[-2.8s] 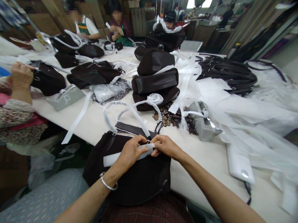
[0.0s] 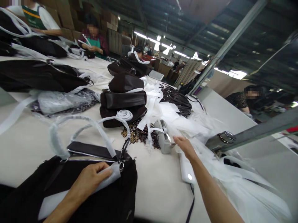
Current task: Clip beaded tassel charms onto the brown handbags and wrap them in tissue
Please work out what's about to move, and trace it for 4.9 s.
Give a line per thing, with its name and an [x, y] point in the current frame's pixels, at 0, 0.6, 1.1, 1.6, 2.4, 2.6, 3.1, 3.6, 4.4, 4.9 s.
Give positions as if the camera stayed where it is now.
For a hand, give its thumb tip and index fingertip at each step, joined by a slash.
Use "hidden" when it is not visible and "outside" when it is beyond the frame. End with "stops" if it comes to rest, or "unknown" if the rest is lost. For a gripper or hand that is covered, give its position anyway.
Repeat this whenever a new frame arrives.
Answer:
dark brown handbag: [79, 192] [79, 192] [79, 192] [79, 192] [79, 192] [79, 192] [79, 192] [79, 192] [87, 201] [81, 153]
white tissue sleeve around a charm: [79, 193] [79, 190] [88, 183] [80, 191] [78, 192] [76, 194] [77, 192] [84, 189] [79, 181] [46, 158]
left hand: [114, 169]/[107, 177] [112, 169]/[104, 177] [109, 170]/[105, 175] [109, 169]/[105, 175] [104, 171]/[107, 171] [104, 171]/[105, 171] [102, 176]/[99, 174] [97, 187]/[89, 183] [25, 188]/[22, 182] outside
right hand: [174, 136]/[174, 139] [176, 143]/[174, 144] [161, 157]/[161, 155] [105, 168]/[111, 164] [107, 167]/[104, 169] [107, 168]/[97, 171] [103, 181]/[103, 177] [105, 183]/[108, 180] [125, 176]/[127, 175] [107, 134]/[112, 130]

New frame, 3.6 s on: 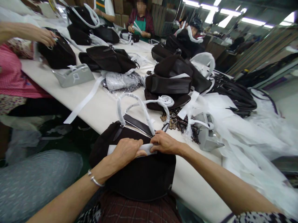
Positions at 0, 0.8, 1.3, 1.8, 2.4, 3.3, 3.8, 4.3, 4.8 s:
dark brown handbag: [135, 164] [135, 159] [131, 124] [122, 47] stops
white tissue sleeve around a charm: [135, 150] [132, 143] [121, 120] hidden hidden hidden hidden hidden hidden
dark brown handbag: [172, 67] [172, 67] [172, 67] [172, 67] hidden hidden [282, 124] [159, 173] [159, 177]
left hand: [146, 153]/[139, 147] [107, 135]/[104, 131] [75, 89]/[81, 90] [119, 83]/[120, 82] [131, 119]/[134, 113] [130, 119]/[133, 116] [139, 146]/[142, 139] [136, 125]/[136, 127] [151, 163]/[152, 149]
right hand: [151, 152]/[153, 151] [170, 154]/[167, 154] [162, 114]/[162, 111] [176, 65]/[176, 66] unknown

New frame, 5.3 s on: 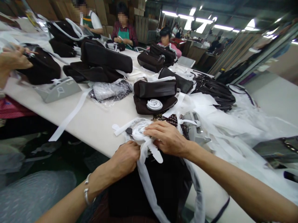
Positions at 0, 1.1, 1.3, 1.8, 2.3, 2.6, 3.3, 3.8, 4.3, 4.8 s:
dark brown handbag: [149, 186] [165, 189] [169, 187] [158, 180] [159, 181] [160, 181] [166, 178] [140, 158] [139, 158] [139, 168]
coiled strap wrapped in white tissue: [142, 130] [153, 155] [150, 156] [152, 144] [155, 163] [156, 162] [157, 157] hidden hidden hidden
left hand: [141, 155]/[142, 157] [153, 172]/[149, 171] [157, 186]/[154, 185] [151, 200]/[152, 199] [150, 193]/[155, 190] [152, 194]/[155, 193] [161, 176]/[161, 172] [133, 128]/[135, 126] [126, 116]/[123, 115] [162, 149]/[160, 138]
right hand: [153, 140]/[144, 135] [166, 165]/[155, 155] [161, 162]/[149, 153] [163, 145]/[156, 133] [167, 160]/[151, 155] [168, 145]/[157, 148] [162, 158]/[152, 155] [158, 116]/[153, 116] [170, 144]/[163, 135] [177, 165]/[176, 155]

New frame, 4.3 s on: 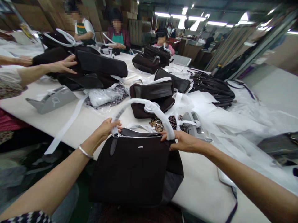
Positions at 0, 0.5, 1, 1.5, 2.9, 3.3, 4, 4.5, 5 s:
dark brown handbag: [135, 168] [137, 179] [138, 183] [147, 168] [141, 168] [131, 198] stops
beaded tassel charm with leopard-print bear: hidden hidden hidden hidden [164, 123] [172, 110] [162, 160] [161, 159] [155, 164]
left hand: [122, 122]/[119, 121] [160, 156]/[158, 144] [159, 145]/[155, 150] [158, 141]/[154, 146] [157, 145]/[156, 146] [153, 131]/[155, 131] [156, 145]/[157, 151] [155, 151]/[152, 157] [154, 149]/[151, 156]
right hand: [169, 149]/[161, 140] [178, 171]/[176, 161] [170, 174]/[168, 176] [217, 177]/[214, 175] [169, 119]/[167, 119] [176, 101]/[177, 101] [160, 149]/[161, 150] [161, 152]/[163, 156] [158, 153]/[157, 151]

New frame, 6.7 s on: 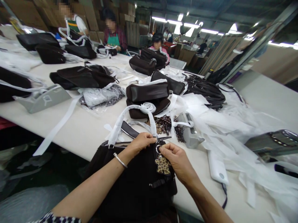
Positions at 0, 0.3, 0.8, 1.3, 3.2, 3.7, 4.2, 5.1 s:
dark brown handbag: [130, 183] [132, 179] [131, 177] [129, 178] [132, 178] stops
beaded tassel charm with leopard-print bear: [162, 165] [163, 159] [159, 154] [154, 157] hidden [147, 146] [147, 150] [147, 150]
right hand: [161, 147]/[162, 153] [162, 143]/[165, 145] [162, 141]/[163, 142] [155, 145]/[157, 146] [182, 118]/[179, 119] [173, 134]/[172, 137] [175, 128]/[175, 131] [173, 133]/[170, 132]

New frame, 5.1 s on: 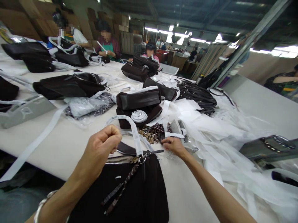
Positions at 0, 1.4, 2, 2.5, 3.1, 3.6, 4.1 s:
beaded tassel charm with leopard-print bear: [129, 175] [129, 175] [133, 165] [135, 169] [131, 183] stops
left hand: [124, 136]/[121, 145] [137, 176]/[134, 185] [136, 171]/[138, 164] [137, 170]/[139, 167] [137, 164]/[134, 168] [132, 163]/[136, 160] [134, 165]/[136, 163]
right hand: [166, 144]/[162, 142] [143, 146]/[143, 142] [151, 164]/[149, 165] [142, 165]/[142, 172] [140, 165]/[138, 166] [136, 168]/[133, 169] [137, 168]/[137, 173]

